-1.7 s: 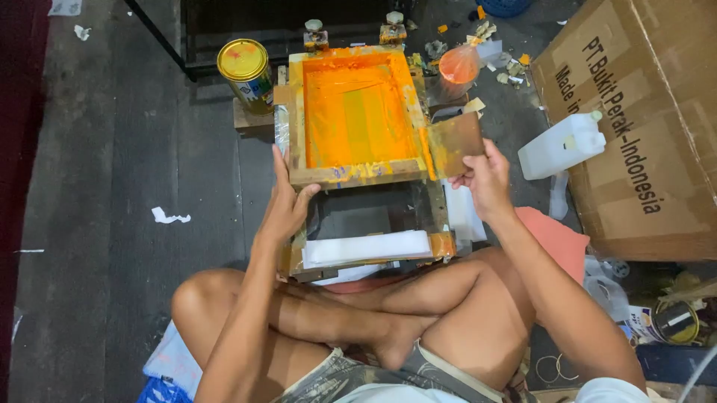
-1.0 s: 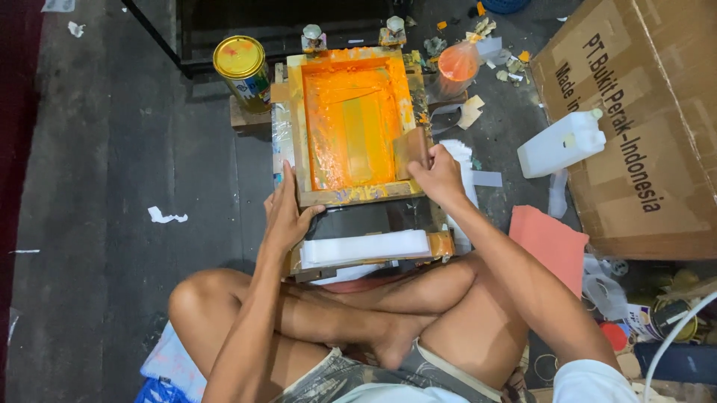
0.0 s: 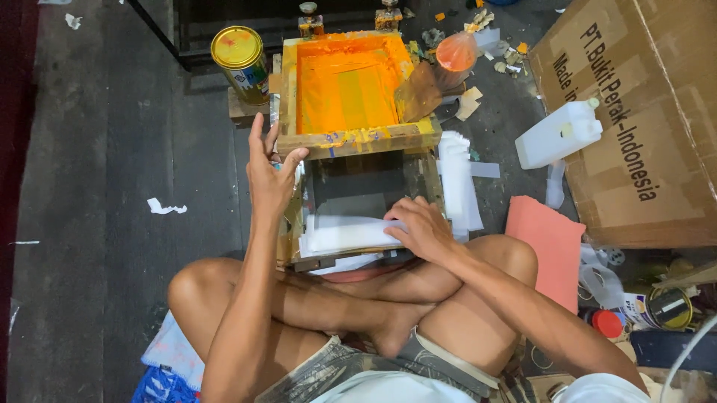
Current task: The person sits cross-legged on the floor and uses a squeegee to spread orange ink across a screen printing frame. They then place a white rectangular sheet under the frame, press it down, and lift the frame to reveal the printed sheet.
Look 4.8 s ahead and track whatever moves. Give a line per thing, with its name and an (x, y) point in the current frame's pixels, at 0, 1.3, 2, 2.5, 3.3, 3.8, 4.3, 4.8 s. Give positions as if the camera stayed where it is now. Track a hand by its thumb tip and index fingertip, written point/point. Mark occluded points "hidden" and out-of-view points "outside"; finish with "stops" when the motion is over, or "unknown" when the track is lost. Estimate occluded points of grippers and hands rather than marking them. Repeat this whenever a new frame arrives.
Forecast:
wooden screen printing frame with orange ink: (353, 94) (355, 115) stops
translucent white strip: (356, 227) (374, 187) (365, 187) (355, 182) (366, 176) (376, 188) (366, 180) (383, 177)
left hand: (307, 147)/(256, 111) (365, 192)/(367, 188) (349, 196)/(349, 193) (302, 175)/(307, 178) (344, 170)/(337, 147) (347, 200)/(346, 194) (317, 174)/(326, 181) (375, 184)/(376, 180)
right hand: (388, 229)/(388, 221) (377, 190)/(368, 176) (395, 171)/(388, 166) (408, 179)/(399, 170) (407, 173)/(401, 164) (428, 176)/(417, 171) (425, 175)/(415, 167) (399, 186)/(392, 152)

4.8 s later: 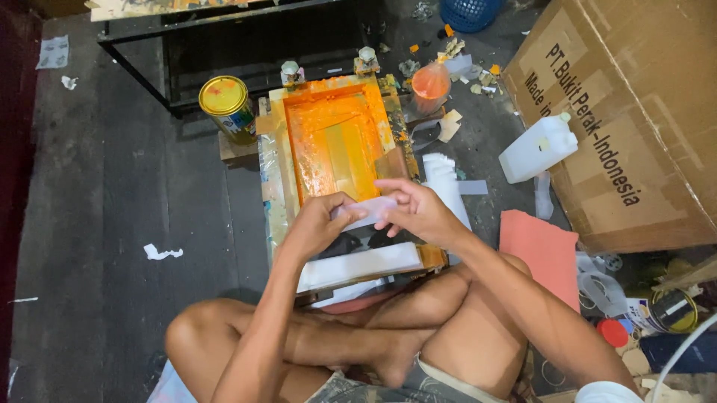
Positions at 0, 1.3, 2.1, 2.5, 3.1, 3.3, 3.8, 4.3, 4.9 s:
translucent white strip: (367, 209) (347, 215) (365, 224) (350, 220) (350, 218) (358, 217) (353, 215) (348, 211) (343, 215)
left hand: (361, 216)/(362, 212) (287, 214)/(300, 216) (346, 227)/(357, 218) (318, 230)/(321, 221) (316, 227)/(311, 205) (341, 223)/(338, 194) (323, 231)/(320, 225) (305, 212)/(305, 210) (295, 215)/(296, 215)
right hand: (383, 216)/(374, 185) (397, 204)/(391, 199) (385, 216)/(378, 205) (397, 205)/(393, 197) (399, 208)/(394, 200) (398, 208)/(393, 201) (411, 204)/(406, 197) (405, 202)/(401, 195) (403, 205)/(396, 197)

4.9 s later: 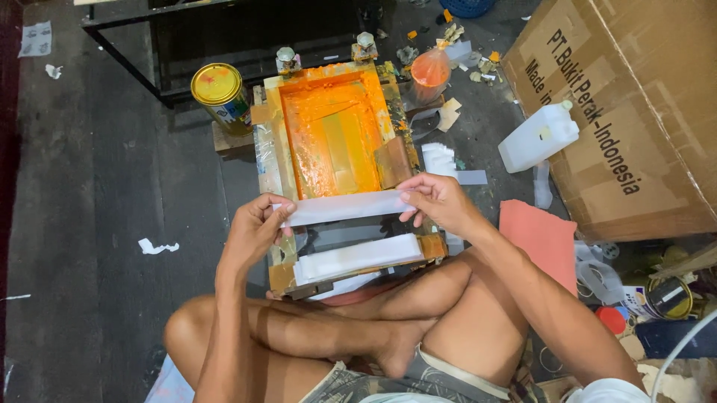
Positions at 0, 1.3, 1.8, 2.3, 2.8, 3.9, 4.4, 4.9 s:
translucent white strip: (344, 207) (341, 204) (344, 204) (343, 204) (342, 205) (367, 203) (364, 210) (356, 217)
left hand: (294, 208)/(295, 207) (288, 204)/(293, 209) (290, 205)/(295, 209) (291, 203)/(296, 208) (287, 204)/(295, 208) (362, 208)/(359, 215) (352, 216)/(353, 207) (323, 223)/(327, 216)
right hand: (404, 196)/(398, 187) (398, 192)/(392, 183) (401, 190)/(395, 183) (402, 192)/(395, 184) (398, 193)/(393, 186) (390, 190)/(377, 171) (391, 201)/(382, 196) (408, 200)/(395, 198)

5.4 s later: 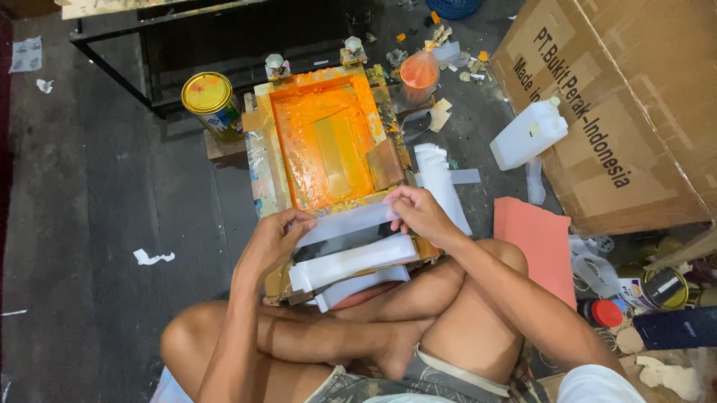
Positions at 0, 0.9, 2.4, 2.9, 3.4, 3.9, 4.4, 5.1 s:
small bunch of white strips: (362, 285) (362, 285) (359, 291) (365, 289) (356, 298) (363, 310) (372, 294) (371, 280)
left hand: (309, 226)/(317, 222) (306, 236)/(309, 232) (324, 316)/(327, 308) (329, 304)/(330, 300) (348, 325)/(348, 322) (347, 316)/(351, 312) (346, 305)/(348, 299) (313, 276)/(316, 254)
right hand: (395, 206)/(383, 202) (393, 219)/(383, 212) (390, 302)/(380, 298) (389, 307)/(384, 303) (377, 310)/(363, 289) (370, 322)/(349, 288) (385, 298)/(383, 291) (358, 280)/(357, 265)

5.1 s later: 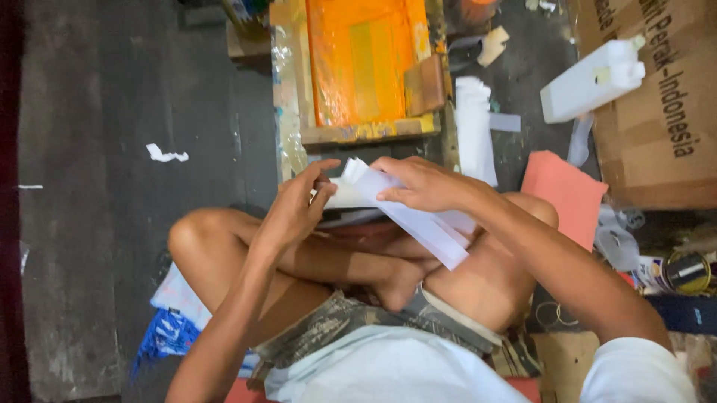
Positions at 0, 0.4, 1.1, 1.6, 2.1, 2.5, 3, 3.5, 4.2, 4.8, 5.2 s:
stack of white strips: (350, 195) (377, 186) (372, 180) (369, 181) (368, 176) stops
small bunch of white strips: (392, 196) (364, 185) hidden hidden hidden hidden hidden hidden hidden hidden hidden
translucent white strip: (435, 237) (365, 221) stops
left hand: (330, 185)/(337, 164) (356, 221)/(361, 149) (353, 194)/(356, 161) (355, 195)/(354, 170) (351, 192)/(351, 170) (351, 191)/(353, 171) (348, 195)/(350, 164) (346, 192)/(348, 169) stops
right hand: (377, 195)/(378, 182) (369, 185)/(356, 170) (385, 202)/(369, 161) (389, 196)/(371, 165) (388, 192)/(371, 161) stops

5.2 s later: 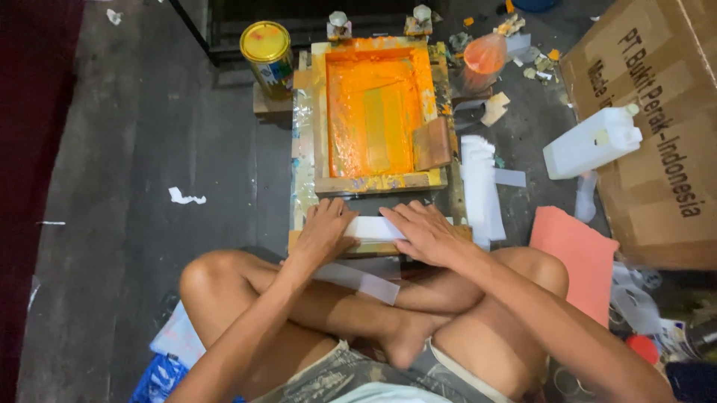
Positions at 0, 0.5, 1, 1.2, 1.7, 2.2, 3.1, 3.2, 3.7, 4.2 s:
translucent white strip: (361, 282) (361, 282) (361, 282) (361, 282) (361, 282) (347, 276) (366, 230) (367, 225) hidden hidden
left hand: (355, 244)/(353, 221) (356, 243)/(354, 223) (355, 242)/(352, 221) (357, 242)/(354, 217) (347, 245)/(348, 208) (310, 247)/(291, 230) (319, 233)/(309, 236) (323, 235)/(312, 237) (340, 243)/(345, 220) (348, 229)/(349, 217)
right hand: (397, 244)/(383, 213) (398, 243)/(384, 214) (397, 243)/(382, 213) (395, 248)/(383, 214) (409, 246)/(393, 210) (387, 284)/(385, 286) (398, 227)/(392, 220) (398, 223)/(389, 207) (397, 239)/(392, 215) (393, 232)/(391, 216)

